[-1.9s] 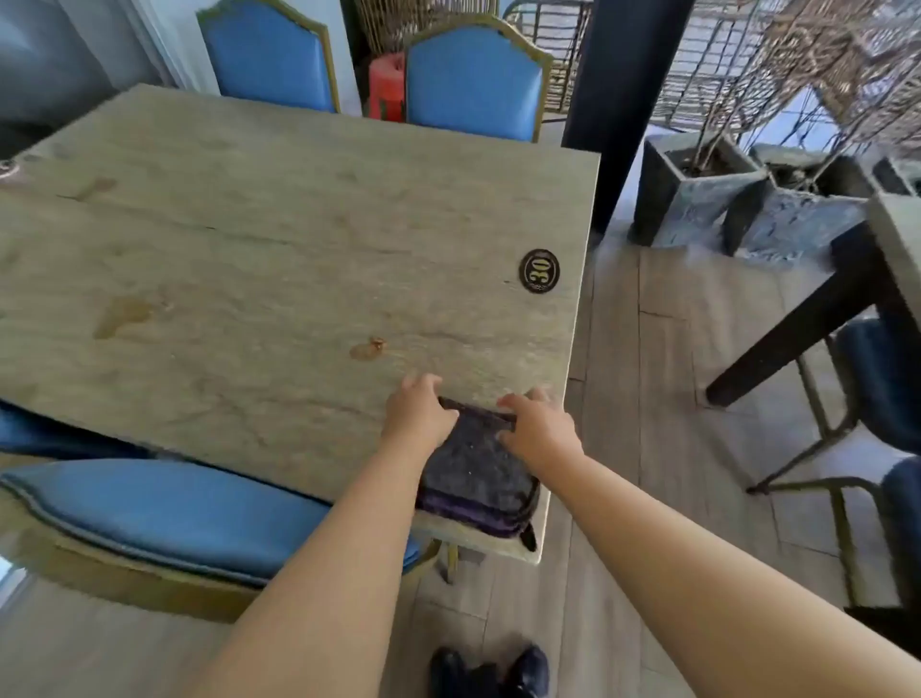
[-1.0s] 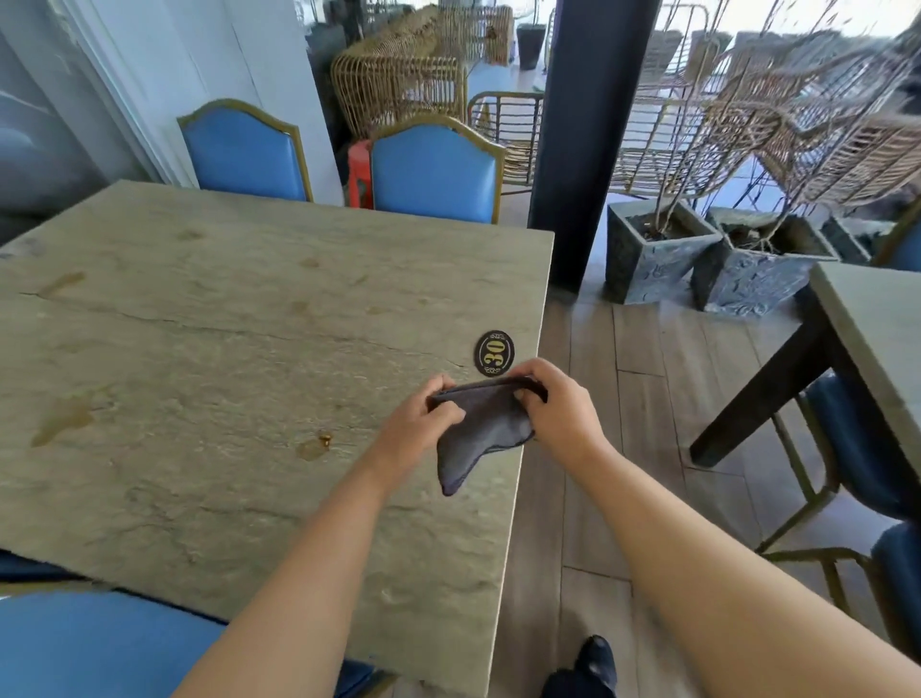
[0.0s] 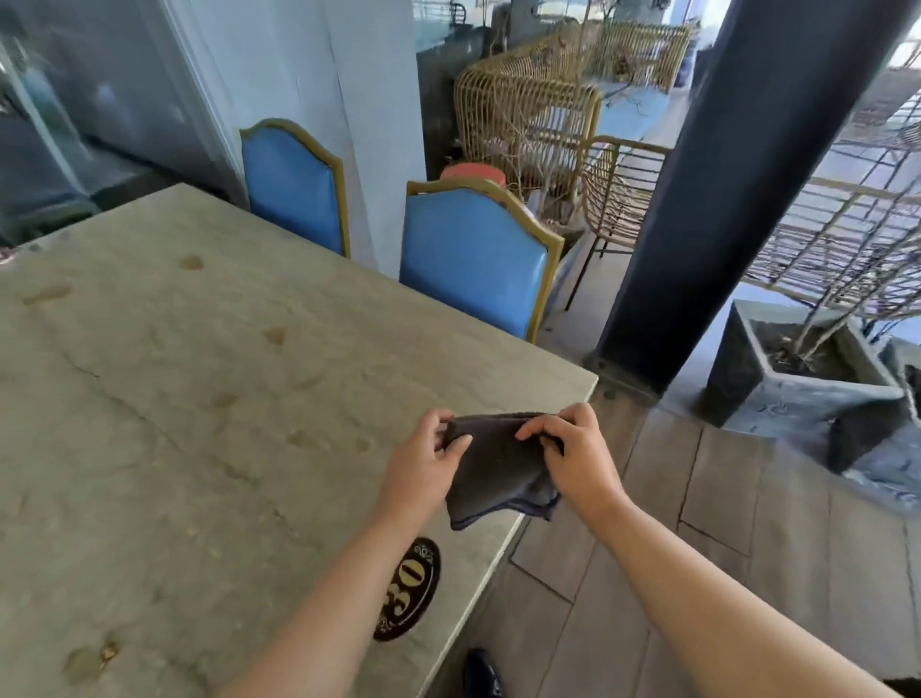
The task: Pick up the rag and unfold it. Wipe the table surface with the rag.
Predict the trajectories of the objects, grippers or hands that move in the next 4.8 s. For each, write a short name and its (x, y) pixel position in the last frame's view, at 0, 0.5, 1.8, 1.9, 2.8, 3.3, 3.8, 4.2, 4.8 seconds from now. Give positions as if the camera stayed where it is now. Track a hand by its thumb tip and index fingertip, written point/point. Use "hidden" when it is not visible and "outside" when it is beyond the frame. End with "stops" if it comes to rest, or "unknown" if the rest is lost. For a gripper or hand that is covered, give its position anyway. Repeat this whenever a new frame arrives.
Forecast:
dark gray and purple rag: (498, 466) (499, 389) (399, 368) (402, 369) (295, 437) (304, 439) (398, 410) (491, 377) (543, 374)
left hand: (464, 434)/(454, 418) (457, 377)/(453, 366) (365, 377)/(341, 374) (343, 407)/(318, 406) (279, 504)/(232, 497) (282, 499)/(237, 491) (313, 484)/(287, 477) (410, 451)/(373, 438) (449, 429)/(408, 416)
right hand: (546, 439)/(518, 437) (512, 357)/(495, 353) (390, 401)/(359, 380) (403, 403)/(367, 388) (281, 483)/(240, 465) (281, 481)/(246, 454) (369, 446)/(348, 413) (471, 398)/(448, 374) (522, 385)/(502, 362)

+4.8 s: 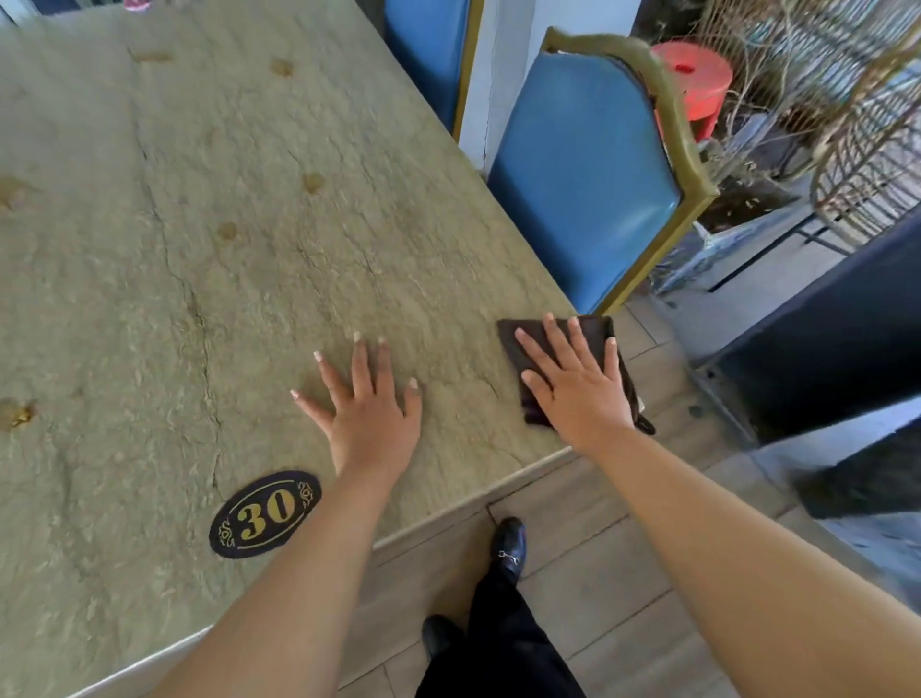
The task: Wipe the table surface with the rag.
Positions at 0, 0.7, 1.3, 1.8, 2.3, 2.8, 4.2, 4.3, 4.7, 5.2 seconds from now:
dark gray and purple rag: (567, 370) (576, 342) (518, 339) (431, 213) (325, 237) (249, 259) (535, 393) (522, 398) (526, 320) (465, 270)
left hand: (409, 378)/(378, 339) (409, 379)/(377, 340) (386, 366)/(365, 337) (316, 305)/(291, 272) (310, 314)/(249, 307) (298, 317)/(237, 308) (590, 401)/(561, 362) (555, 399)/(532, 362) (555, 308)/(525, 276) (491, 248)/(457, 227)
right hand: (531, 369)/(525, 328) (540, 337)/(552, 299) (463, 339)/(476, 296) (391, 229)/(384, 195) (321, 271)/(282, 258) (239, 294)/(197, 283) (510, 279)/(475, 257) (509, 280)/(475, 258) (505, 226)/(475, 244) (463, 197)/(430, 208)

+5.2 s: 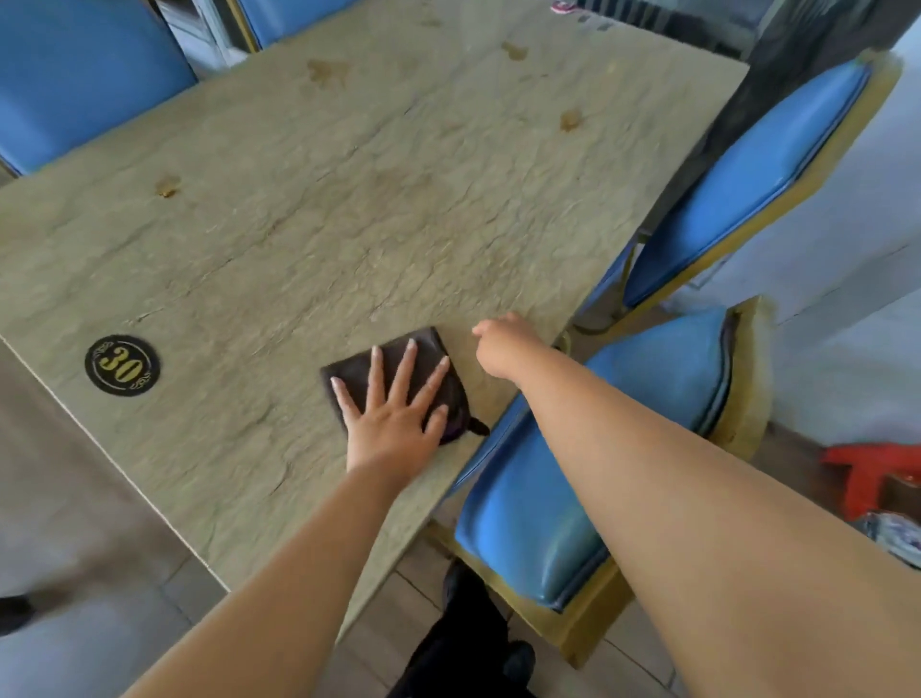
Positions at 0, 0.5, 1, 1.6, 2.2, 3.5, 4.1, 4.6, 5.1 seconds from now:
dark gray and purple rag: (396, 391) (402, 322) (472, 299) (478, 252) (502, 190) (558, 182) (517, 177) (531, 201) (589, 205)
left hand: (443, 403)/(443, 356) (443, 319)/(433, 281) (510, 306)/(491, 270) (517, 245)/(489, 219) (534, 198)/(520, 170) (589, 181)/(565, 157) (486, 273)/(453, 293) (496, 294)/(473, 263) (507, 231)/(466, 235)
right hand: (499, 343)/(480, 321) (522, 286)/(502, 277) (559, 265)/(525, 242) (556, 212)/(539, 218) (535, 158)/(519, 147) (575, 149)/(548, 137) (504, 203)/(479, 179) (542, 229)/(497, 222) (598, 222)/(561, 223)

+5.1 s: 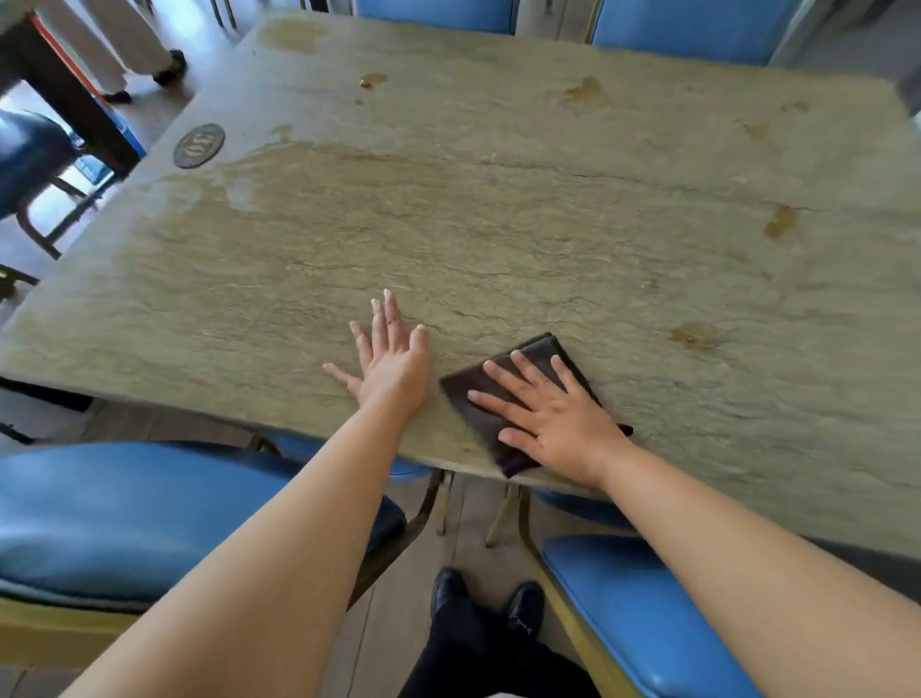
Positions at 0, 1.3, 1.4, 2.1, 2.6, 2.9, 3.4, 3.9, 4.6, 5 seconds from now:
dark gray and purple rag: (525, 403) (659, 250) (651, 238) (633, 332) (704, 376) (814, 450) (882, 436) (755, 289) (857, 291) (905, 407)
left hand: (418, 325)/(393, 290) (585, 343)/(541, 302) (585, 341)/(539, 302) (582, 341)/(544, 296) (598, 342)/(563, 313) (718, 387)/(699, 346) (745, 358)/(735, 320) (745, 352)/(696, 299) (761, 351)/(704, 303) (823, 381)/(806, 337)
right hand: (504, 424)/(480, 382) (623, 259)/(619, 227) (604, 238)/(617, 210) (592, 348)/(592, 299) (655, 388)/(658, 338) (788, 485)/(753, 423) (856, 471)/(827, 410) (732, 318)/(707, 275) (819, 302)/(815, 262) (862, 425)/(849, 370)

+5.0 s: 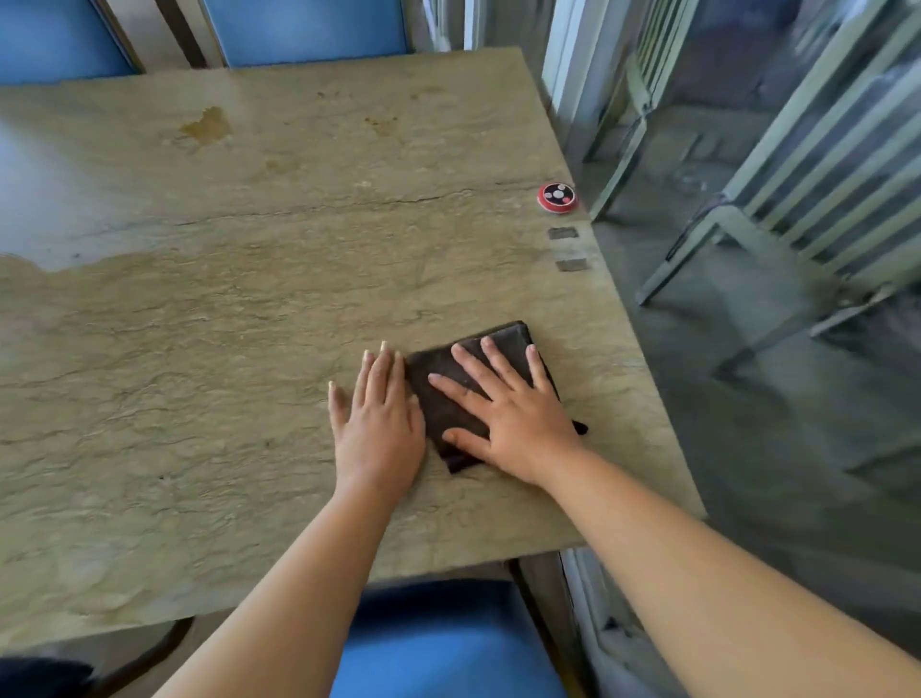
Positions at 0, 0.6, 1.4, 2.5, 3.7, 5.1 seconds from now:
dark gray and purple rag: (486, 394) (539, 432) (639, 460) (593, 398) (328, 415) outside
left hand: (411, 392)/(396, 347) (447, 401)/(426, 350) (489, 410)/(465, 357) (451, 418)/(444, 371) (236, 441)/(245, 386) (13, 503)/(46, 438)
right hand: (446, 429)/(436, 371) (496, 453)/(493, 400) (597, 453)/(615, 406) (540, 395)/(553, 350) (272, 440)/(284, 380) (109, 478)/(138, 422)

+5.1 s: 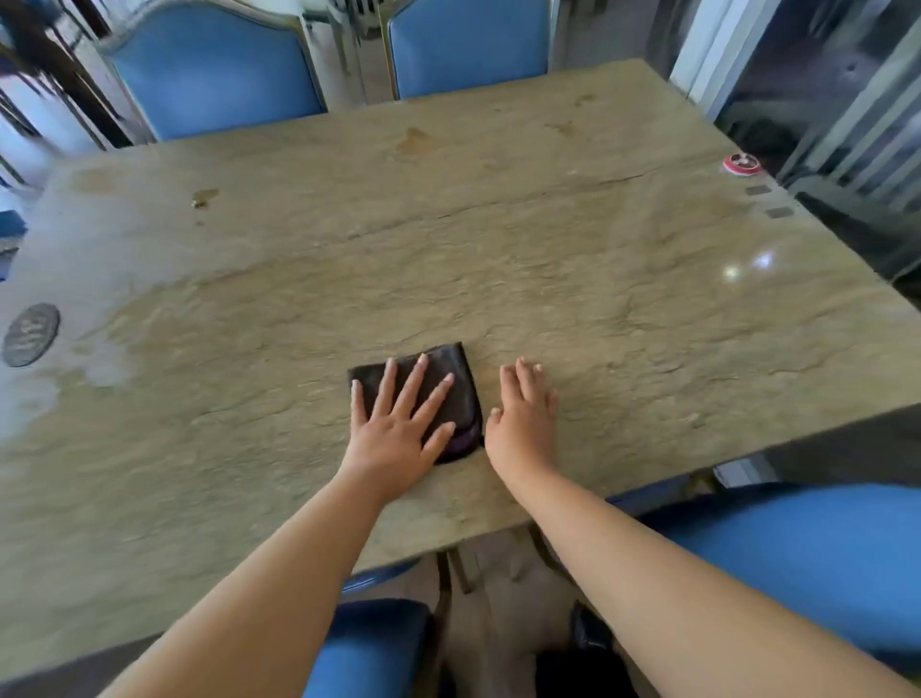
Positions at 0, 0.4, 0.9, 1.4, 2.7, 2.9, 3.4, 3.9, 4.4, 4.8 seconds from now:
dark gray and purple rag: (417, 403) (237, 429) (156, 566) (150, 438) outside (53, 368) (164, 272) (210, 248) (89, 299) (162, 283)
left hand: (451, 423)/(449, 374) (264, 445)/(271, 395) (161, 600)/(203, 522) (169, 461)/(190, 408) outside/(35, 471) (37, 394)/(94, 364) (160, 298)/(192, 269) (204, 267)/(235, 242) (70, 286)/(118, 272) (84, 240)/(112, 225)
right hand: (500, 403)/(508, 357) (347, 471)/(363, 416) (315, 504)/(340, 439) (197, 436)/(275, 410) (54, 502)/(92, 460) (87, 426)/(124, 396) (153, 326)/(192, 321) (150, 318)/(198, 318) (101, 317)/(134, 299) (146, 265)/(183, 250)

